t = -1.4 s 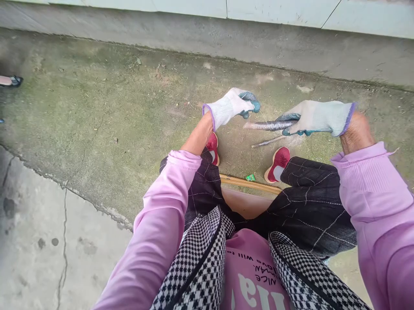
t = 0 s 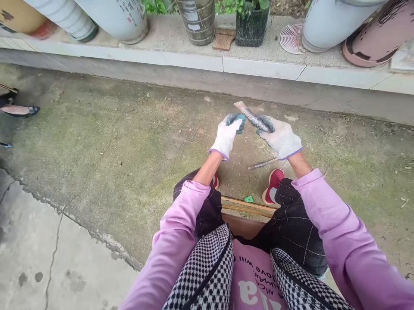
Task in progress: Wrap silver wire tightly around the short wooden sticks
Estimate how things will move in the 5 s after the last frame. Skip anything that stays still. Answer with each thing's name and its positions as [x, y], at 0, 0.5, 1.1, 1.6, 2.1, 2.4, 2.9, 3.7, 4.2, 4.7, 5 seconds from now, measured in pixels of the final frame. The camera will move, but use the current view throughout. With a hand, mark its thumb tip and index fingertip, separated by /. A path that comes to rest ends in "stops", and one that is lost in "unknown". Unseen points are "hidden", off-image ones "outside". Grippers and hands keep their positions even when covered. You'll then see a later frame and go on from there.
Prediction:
thick wooden stick wrapped in silver wire: [258, 122] [255, 133] [249, 122] [245, 130] [242, 134] [241, 128] [237, 124] [245, 134] [247, 136] [242, 124] [240, 123]
left hand: [248, 113]/[242, 114] [249, 122]/[251, 121] [242, 114]/[241, 115] [249, 128]/[246, 123] [252, 129]/[249, 129] [251, 132]/[249, 124] [251, 125]/[247, 125] [247, 147]/[246, 145] [242, 140]/[240, 134] [254, 134]/[248, 135] [244, 135]/[247, 132]
right hand: [259, 133]/[253, 120] [255, 130]/[252, 130] [247, 136]/[245, 141] [257, 131]/[255, 135] [255, 136]/[252, 139] [254, 138]/[251, 140] [251, 138]/[249, 140] [259, 132]/[252, 127] [254, 137]/[256, 135] [247, 144]/[250, 147] [247, 136]/[251, 139]

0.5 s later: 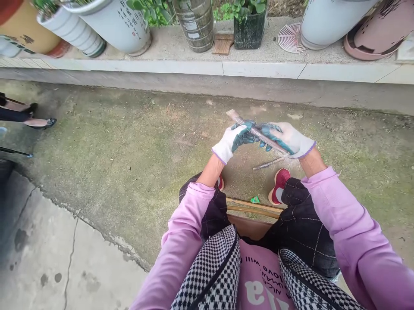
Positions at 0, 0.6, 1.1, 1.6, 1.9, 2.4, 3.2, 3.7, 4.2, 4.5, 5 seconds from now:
thick wooden stick wrapped in silver wire: [257, 133] [251, 123] [247, 131] [244, 135] [243, 129] [239, 126] [248, 135] [250, 136] [243, 125] [242, 124] [241, 121]
left hand: [251, 123]/[253, 122] [244, 116]/[243, 116] [251, 129]/[248, 125] [255, 130]/[252, 130] [254, 133]/[251, 125] [253, 126]/[249, 126] [250, 148]/[249, 145] [245, 141]/[242, 135] [257, 135]/[250, 136] [247, 137]/[249, 133] [241, 130]/[240, 122]
right hand: [257, 131]/[254, 131] [250, 137]/[248, 142] [259, 132]/[257, 136] [258, 137]/[255, 139] [257, 139]/[254, 141] [253, 139]/[251, 141] [262, 132]/[254, 127] [257, 138]/[258, 136] [250, 145]/[253, 147] [250, 137]/[254, 140] [251, 136]/[254, 141]

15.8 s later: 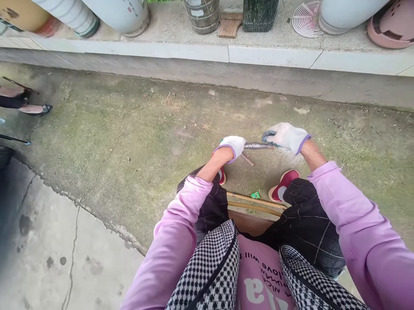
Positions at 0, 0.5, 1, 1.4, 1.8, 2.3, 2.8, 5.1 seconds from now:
thick wooden stick wrapped in silver wire: hidden [252, 123] [246, 131] [242, 135] [248, 124] [242, 134] hidden hidden
right hand: [266, 139]/[264, 143] [260, 132]/[257, 133] [269, 139]/[267, 143] [254, 138]/[252, 140] [255, 131]/[255, 133] [257, 135]/[256, 140] [257, 133]/[260, 134] [257, 137]/[253, 139]

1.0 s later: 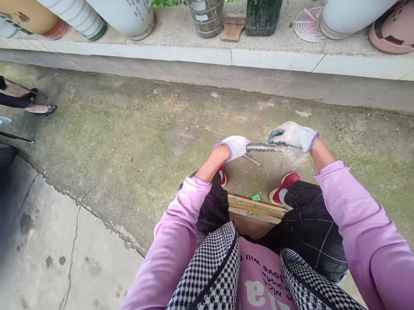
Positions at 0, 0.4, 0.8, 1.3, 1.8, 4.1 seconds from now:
right hand: [271, 141]/[269, 145] [256, 140]/[254, 142] [257, 133]/[257, 135] [259, 137]/[258, 141] [259, 135]/[262, 136] [258, 139]/[255, 141]

